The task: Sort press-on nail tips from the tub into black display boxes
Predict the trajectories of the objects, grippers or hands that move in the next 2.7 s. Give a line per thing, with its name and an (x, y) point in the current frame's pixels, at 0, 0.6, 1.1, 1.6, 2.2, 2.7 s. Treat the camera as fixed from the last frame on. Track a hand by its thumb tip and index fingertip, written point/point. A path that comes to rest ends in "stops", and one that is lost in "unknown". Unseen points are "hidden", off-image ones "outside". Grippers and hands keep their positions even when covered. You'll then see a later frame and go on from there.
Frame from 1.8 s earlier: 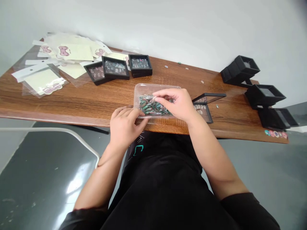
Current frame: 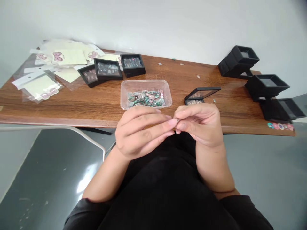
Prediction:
translucent pink press-on nail tip: (176, 125) (187, 128) (192, 127) (231, 104) (205, 102) (201, 106)
left hand: (170, 134)/(172, 126) (182, 135)/(184, 132) (179, 133)/(182, 129) unknown
right hand: (176, 130)/(181, 117) (185, 137)/(189, 123) (192, 133)/(202, 127) (231, 107)/(234, 104) (208, 105)/(206, 103) (203, 108)/(201, 108)

